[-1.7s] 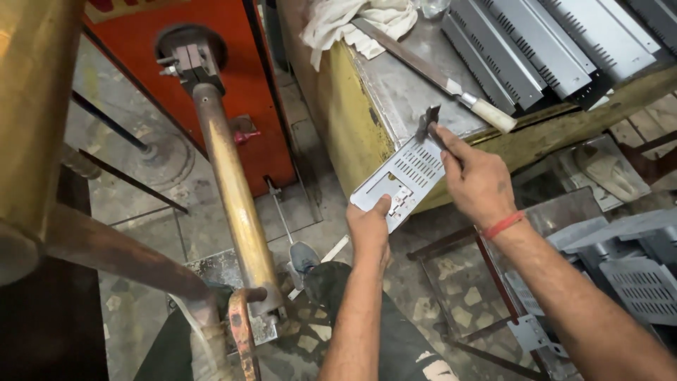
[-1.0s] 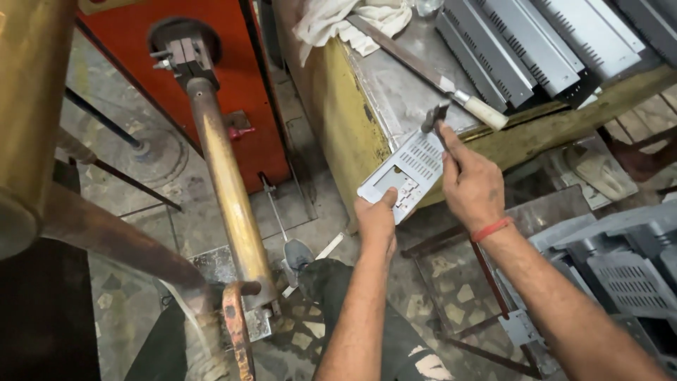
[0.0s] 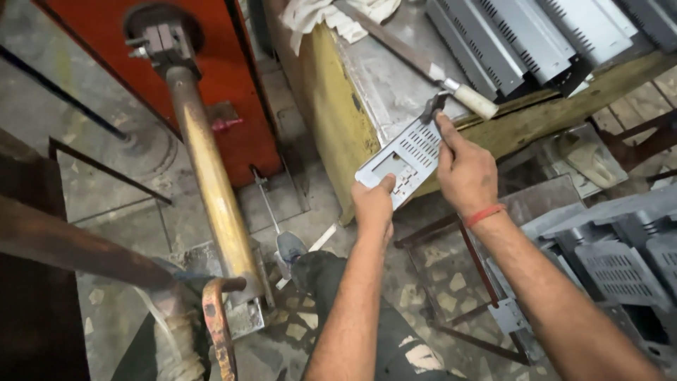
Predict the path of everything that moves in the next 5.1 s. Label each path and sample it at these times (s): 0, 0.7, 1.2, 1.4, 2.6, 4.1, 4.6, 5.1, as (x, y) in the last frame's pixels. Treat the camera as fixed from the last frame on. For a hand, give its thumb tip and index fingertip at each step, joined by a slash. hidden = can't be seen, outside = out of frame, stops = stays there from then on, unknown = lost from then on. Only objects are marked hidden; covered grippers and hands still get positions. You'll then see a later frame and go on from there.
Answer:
small grey slotted metal panel: (403, 163) (404, 164) (403, 166) (404, 165) (394, 380) outside outside outside
small hammer with dark handle: (440, 121) (443, 124) (438, 126) (439, 129) (371, 179) hidden hidden hidden
left hand: (392, 175)/(386, 163) (393, 179)/(387, 166) (392, 179)/(384, 165) (390, 180)/(382, 168) outside/(373, 376) outside outside outside
right hand: (445, 144)/(442, 114) (446, 144)/(443, 113) (441, 145)/(439, 116) (444, 148)/(443, 118) (383, 318)/(369, 315) unknown

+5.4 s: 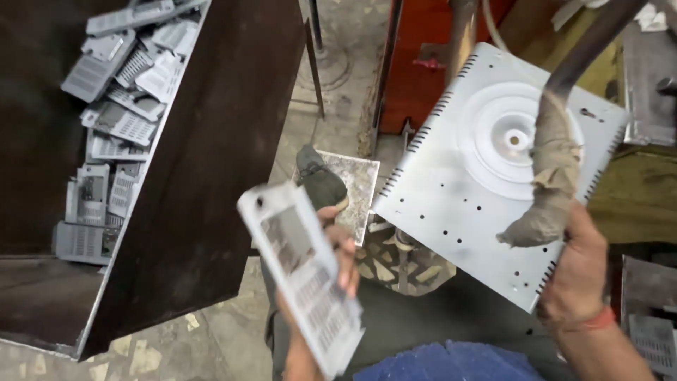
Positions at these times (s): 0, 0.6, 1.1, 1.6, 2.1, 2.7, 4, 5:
small grey slotted metal panel: (301, 277) (433, 263) (436, 250) (450, 195) (466, 196) (475, 195) (513, 274) (543, 275)
large grey metal casing with circular embossing: (499, 175) (511, 196) (517, 193) (530, 153) (557, 160) (566, 166) (572, 177) (551, 184)
left hand: (285, 249)/(330, 211) (389, 220)/(404, 207) (397, 208)/(398, 201) (473, 220)/(412, 143) (488, 218)/(434, 140) (492, 223)/(443, 147) (452, 244)/(462, 198) (469, 241)/(457, 200)
right hand: (560, 201)/(537, 190) (530, 252)/(522, 239) (531, 244)/(520, 222) (531, 216)/(530, 197) (571, 209)/(544, 187) (585, 213)/(552, 201) (636, 168)/(617, 160) (610, 178)/(578, 169)

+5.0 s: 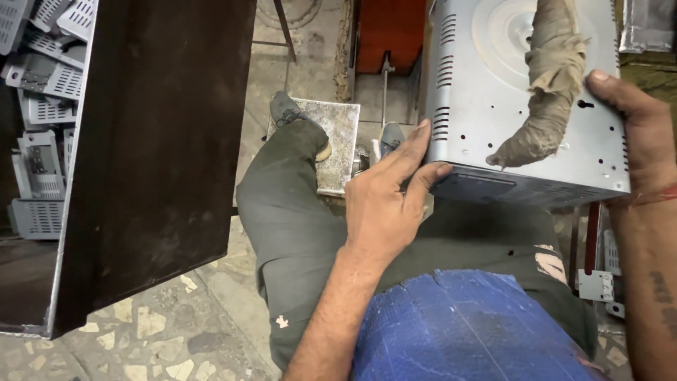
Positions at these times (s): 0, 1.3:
large grey metal casing with circular embossing: (527, 90) (555, 84)
left hand: (438, 165)/(422, 119) (438, 170)/(437, 126)

